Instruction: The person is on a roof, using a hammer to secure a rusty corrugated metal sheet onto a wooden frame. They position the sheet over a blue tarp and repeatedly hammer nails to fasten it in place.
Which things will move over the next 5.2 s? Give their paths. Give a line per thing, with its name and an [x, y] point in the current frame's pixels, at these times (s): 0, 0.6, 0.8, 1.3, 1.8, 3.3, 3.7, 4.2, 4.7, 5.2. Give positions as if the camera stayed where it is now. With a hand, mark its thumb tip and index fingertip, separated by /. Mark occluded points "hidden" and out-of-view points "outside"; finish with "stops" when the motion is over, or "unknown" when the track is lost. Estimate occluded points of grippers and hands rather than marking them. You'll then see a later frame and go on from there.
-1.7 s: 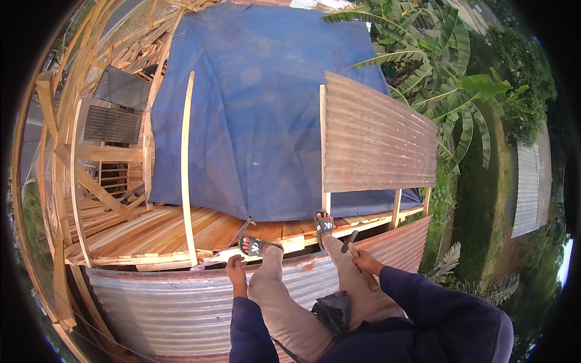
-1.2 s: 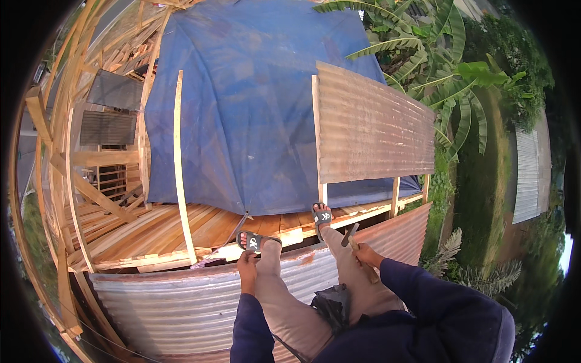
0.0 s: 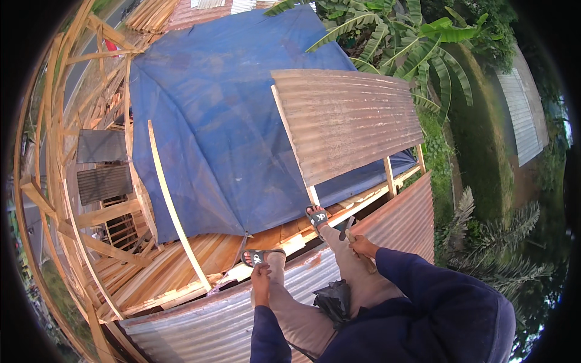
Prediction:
hammer with wooden handle: [355, 242] [351, 240] [350, 239] [357, 238] [358, 241] [361, 243] [365, 242] [364, 241] [366, 235] [369, 229]
left hand: [264, 269]/[267, 264] [272, 275]/[274, 269] [275, 273]/[277, 267] [296, 305]/[298, 301] [323, 311]/[322, 305] [335, 314]/[336, 304] [333, 309]/[329, 302] [351, 310]/[351, 300] [341, 301]/[338, 300] [345, 280]/[338, 277]
right hand: [348, 246]/[350, 243] [345, 244]/[346, 242] [344, 244]/[346, 242] [351, 242]/[353, 241] [354, 244]/[356, 242] [355, 246]/[357, 244] [359, 245]/[360, 243] [359, 245]/[361, 244] [361, 242]/[361, 242] [363, 233]/[364, 233]

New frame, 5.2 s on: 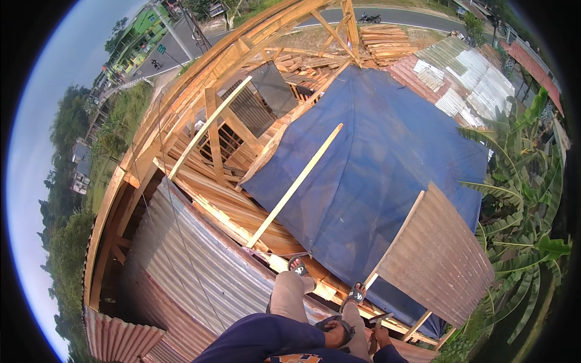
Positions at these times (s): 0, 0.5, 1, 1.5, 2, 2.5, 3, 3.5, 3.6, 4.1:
hammer with wooden handle: [377, 330] [379, 325] [380, 319] [385, 315] [385, 320] [381, 319] [384, 323] [378, 330] [374, 327] [374, 332]
left hand: [329, 341]/[328, 335] [334, 334]/[333, 331] [340, 329]/[340, 324] [345, 318]/[347, 309] [353, 322]/[349, 322] [348, 287]/[347, 291] [328, 280]/[322, 278] [311, 264]/[314, 266] [306, 261]/[309, 264] [310, 253]/[312, 260]
right hand: [371, 328]/[371, 330] [374, 322]/[372, 326] [375, 319]/[376, 320] [378, 317]/[380, 318] [380, 319]/[381, 321] [375, 321]/[376, 322] [376, 325]/[375, 329] [371, 332]/[367, 335] [370, 331]/[366, 334] [368, 336]/[366, 335]

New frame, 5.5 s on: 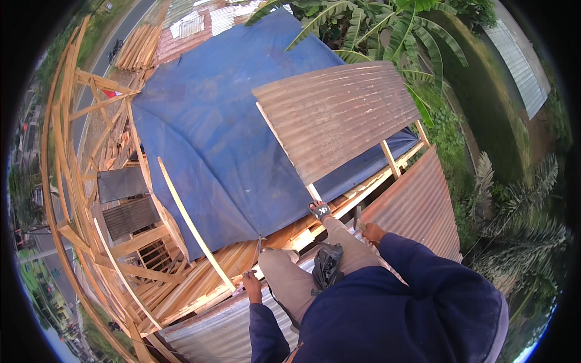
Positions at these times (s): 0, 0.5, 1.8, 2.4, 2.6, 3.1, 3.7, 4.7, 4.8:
hammer with wooden handle: [365, 230] [361, 222] [366, 226] [376, 225] [371, 222] [365, 210] [369, 212] [329, 224] [329, 225]
left hand: [250, 270]/[256, 271] [257, 280]/[262, 282] [266, 285]/[274, 286] [248, 274]/[255, 276] [245, 278]/[250, 279] [199, 308]/[203, 306] [246, 283]/[248, 284] [225, 277]/[224, 278] [225, 276]/[224, 277]
right hand: [363, 234]/[366, 235] [361, 228]/[362, 227] [361, 230]/[364, 230] [370, 230]/[372, 230] [367, 226]/[369, 226] [362, 215]/[365, 215] [368, 218]/[371, 216] [330, 230]/[332, 228] [329, 230]/[331, 228]

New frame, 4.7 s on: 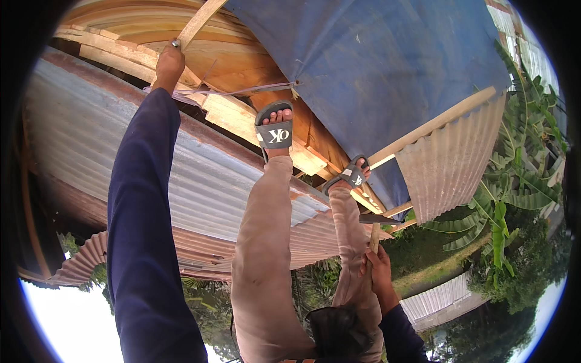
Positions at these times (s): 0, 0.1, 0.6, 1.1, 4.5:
hammer with wooden handle: [374, 243] [374, 243] [383, 245] [406, 210] [378, 150]
left hand: [180, 42]/[176, 40] [181, 41]/[177, 38] [175, 42]/[172, 39] [179, 46]/[176, 42] [190, 53]/[184, 48]
right hand: [368, 250]/[367, 245] [368, 250]/[367, 245] [379, 249]/[377, 245] [398, 215]/[400, 217] [376, 159]/[381, 152]

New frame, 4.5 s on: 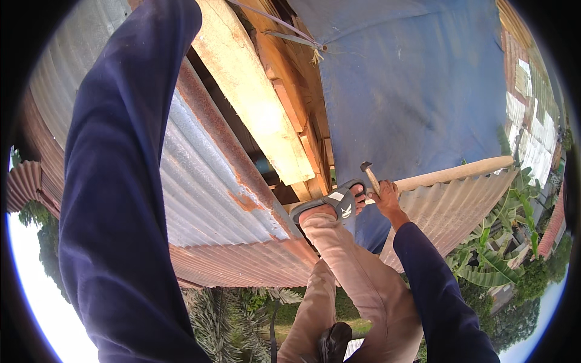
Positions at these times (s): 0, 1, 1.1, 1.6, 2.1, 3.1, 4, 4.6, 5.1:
hammer with wooden handle: [375, 182] [375, 182] [375, 181] [375, 183] [374, 182] [371, 177] [365, 172] [363, 170] [359, 167]
left hand: outside [303, 122]/[299, 118] [303, 123]/[298, 118] [304, 125]/[301, 119] [302, 120]/[298, 116] [294, 112]/[294, 104] [326, 151]/[324, 144] [346, 179]/[338, 178] [335, 178]/[327, 176]
right hand: [370, 193]/[378, 186] [372, 189]/[378, 185] [372, 189]/[378, 185] [372, 190]/[378, 184] [373, 188]/[378, 184] [371, 186]/[376, 181] [366, 182]/[370, 177] [367, 178]/[368, 174] [366, 176]/[365, 171]

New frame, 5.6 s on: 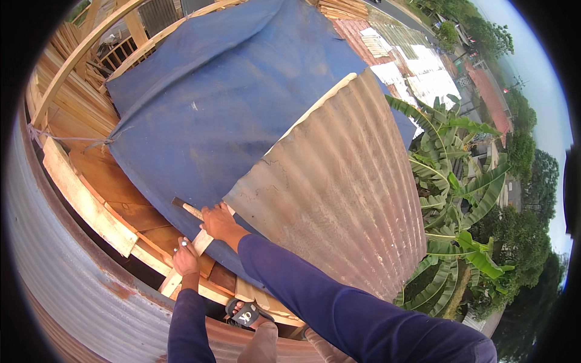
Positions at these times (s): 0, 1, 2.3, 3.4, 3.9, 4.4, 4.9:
hammer with wooden handle: [197, 213] [195, 215] [200, 220] [198, 212] [203, 211] [237, 233] [366, 268]
left hand: [187, 239]/[186, 244] [186, 240]/[184, 242] [189, 245]/[188, 248] [190, 236]/[188, 240] [191, 237]/[189, 240] [180, 236]/[177, 238] [165, 232]/[162, 236]
right hand: [202, 226]/[208, 216] [200, 225]/[206, 215] [207, 228]/[210, 221] [207, 221]/[213, 214] [209, 224]/[215, 217] [245, 246]/[245, 235] [361, 266]/[368, 263]

